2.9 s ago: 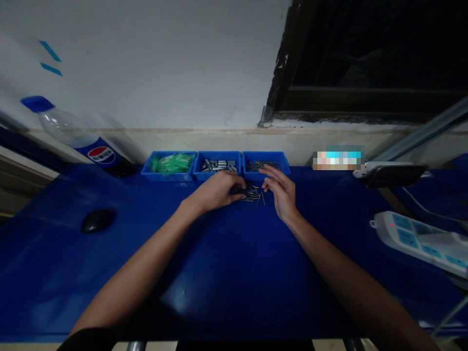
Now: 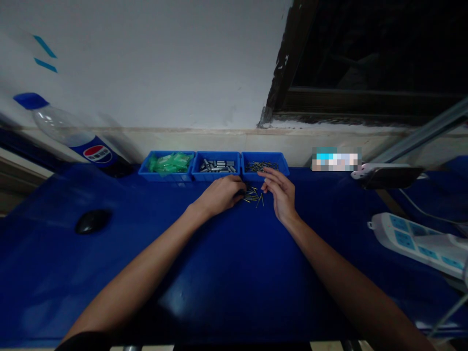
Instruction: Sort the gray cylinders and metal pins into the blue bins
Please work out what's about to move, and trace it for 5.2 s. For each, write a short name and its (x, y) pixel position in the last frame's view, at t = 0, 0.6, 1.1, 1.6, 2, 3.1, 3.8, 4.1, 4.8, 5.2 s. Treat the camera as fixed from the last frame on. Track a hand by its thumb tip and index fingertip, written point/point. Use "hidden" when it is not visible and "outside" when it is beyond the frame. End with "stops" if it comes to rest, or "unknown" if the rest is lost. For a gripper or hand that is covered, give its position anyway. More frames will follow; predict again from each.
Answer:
left hand: (241, 195)/(246, 194) (237, 190)/(242, 191) (233, 190)/(238, 194) (231, 189)/(241, 187) (237, 185)/(246, 188) (247, 182)/(246, 179) (237, 193)/(245, 195) (236, 192)/(242, 194) (234, 191)/(245, 189) (244, 186)/(249, 178)
right hand: (266, 180)/(264, 169) (267, 180)/(263, 173) (267, 180)/(263, 174) (267, 181)/(263, 174) (267, 180)/(263, 174) (252, 187)/(254, 183) (263, 180)/(262, 171) (265, 180)/(262, 172) (266, 180)/(262, 174) (260, 183)/(256, 177)

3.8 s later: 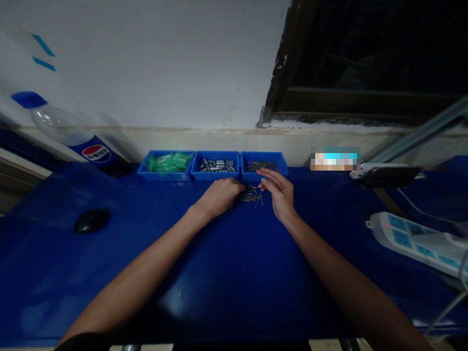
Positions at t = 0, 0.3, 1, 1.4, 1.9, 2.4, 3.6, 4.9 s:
left hand: (236, 193)/(244, 194) (236, 191)/(242, 194) (234, 190)/(244, 189) (244, 185)/(248, 178) (244, 193)/(245, 189) (241, 204)/(245, 209) (244, 190)/(243, 187) (235, 191)/(242, 194)

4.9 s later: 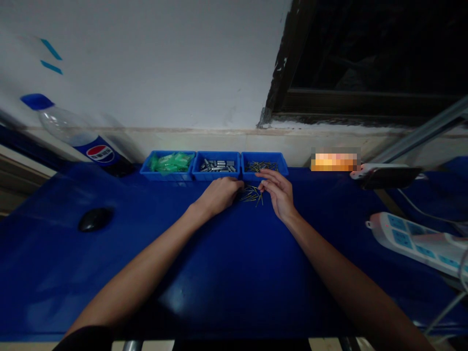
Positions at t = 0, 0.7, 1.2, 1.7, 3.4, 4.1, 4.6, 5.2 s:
left hand: (236, 191)/(242, 194) (244, 185)/(250, 179) (244, 194)/(250, 197) (237, 190)/(246, 192) unknown
right hand: (262, 181)/(261, 172) (255, 186)/(253, 182) (267, 179)/(266, 168) (267, 180)/(264, 171) (266, 179)/(264, 170) (261, 182)/(257, 176) (257, 185)/(256, 180) (253, 187)/(253, 185)

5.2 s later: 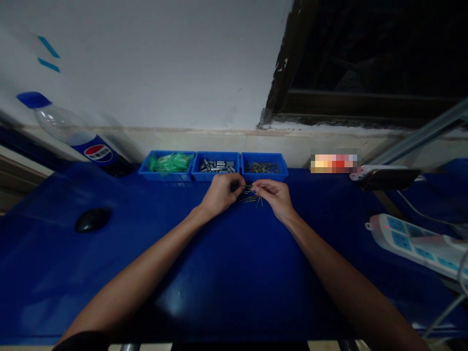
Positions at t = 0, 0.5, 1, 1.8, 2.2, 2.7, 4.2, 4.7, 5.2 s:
right hand: (253, 188)/(253, 185) (265, 179)/(265, 170) (266, 179)/(263, 174) (253, 188)/(252, 184) (266, 180)/(263, 170) (266, 180)/(262, 176) (263, 182)/(262, 167) (264, 182)/(261, 171) (256, 186)/(253, 182)

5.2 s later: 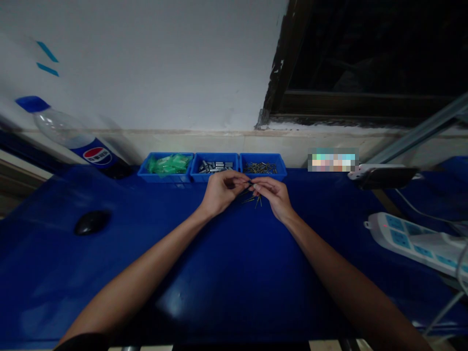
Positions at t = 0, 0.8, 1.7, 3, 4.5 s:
left hand: (249, 186)/(249, 181) (247, 194)/(252, 190) (247, 185)/(250, 184) (246, 197)/(252, 198) (251, 182)/(247, 185)
right hand: (254, 187)/(252, 182) (261, 181)/(262, 168) (262, 181)/(258, 175) (268, 180)/(264, 173) (256, 187)/(255, 182)

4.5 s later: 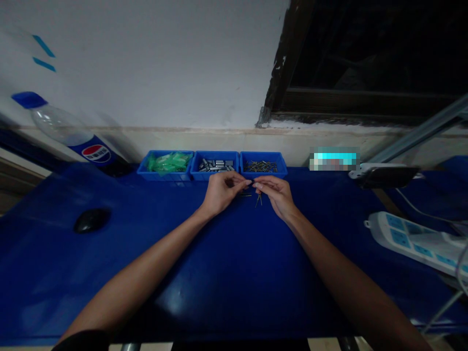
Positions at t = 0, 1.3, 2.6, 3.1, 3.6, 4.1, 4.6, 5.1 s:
thin metal pin: hidden hidden hidden hidden (244, 179) (246, 179) (253, 185) hidden
left hand: (251, 181)/(248, 184) (240, 195)/(248, 196) unknown
right hand: (256, 186)/(255, 180) (268, 180)/(263, 172) (266, 178)/(264, 169) (268, 178)/(263, 173) (264, 179)/(259, 176) (253, 189)/(252, 183) (256, 186)/(256, 182) (265, 179)/(263, 171)

